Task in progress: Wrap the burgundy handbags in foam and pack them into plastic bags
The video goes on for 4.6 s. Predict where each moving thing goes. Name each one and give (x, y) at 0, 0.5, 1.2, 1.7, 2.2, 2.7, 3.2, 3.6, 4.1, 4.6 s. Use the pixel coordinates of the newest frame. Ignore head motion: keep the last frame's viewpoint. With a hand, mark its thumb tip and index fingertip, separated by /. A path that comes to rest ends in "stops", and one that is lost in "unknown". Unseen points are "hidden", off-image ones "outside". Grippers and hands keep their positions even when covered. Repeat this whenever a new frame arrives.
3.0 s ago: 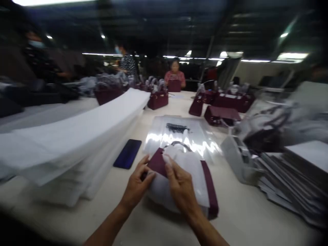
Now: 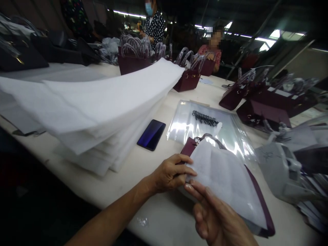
burgundy handbag wrapped in white foam: (225, 181) (223, 184) (206, 188) (217, 168) (209, 174) stops
clear plastic bag with black logo: (208, 126) (208, 126) (208, 126) (208, 126) (208, 126) (204, 130) stops
left hand: (186, 176)/(196, 176) (194, 190)/(197, 177) (173, 203)/(189, 208) (171, 164)/(174, 147) (189, 145)/(193, 135) (192, 141)/(192, 130) (195, 145)/(198, 136) (196, 140)/(198, 134) (191, 127)/(189, 130) (197, 133)/(194, 135)
right hand: (204, 186)/(193, 183) (211, 202)/(204, 200) (245, 137)/(245, 131) outside unknown

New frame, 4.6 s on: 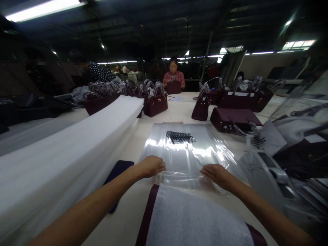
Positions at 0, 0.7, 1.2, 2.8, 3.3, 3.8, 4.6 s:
clear plastic bag with black logo: (182, 153) (183, 152) (182, 153) hidden (196, 150) (193, 153) (192, 161)
left hand: (163, 170)/(161, 172) (189, 172)/(185, 170) (188, 163)/(184, 167) unknown
right hand: (201, 172)/(209, 178) (197, 170)/(204, 173) (193, 176)/(189, 175) unknown

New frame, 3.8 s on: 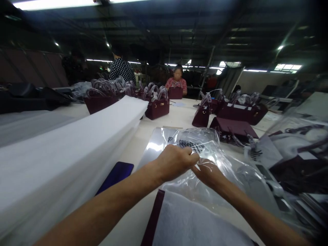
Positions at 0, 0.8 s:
clear plastic bag with black logo: (200, 161) (199, 169)
left hand: (191, 160)/(189, 161) (163, 187)/(157, 158)
right hand: (195, 169)/(196, 166) (248, 189)/(245, 185)

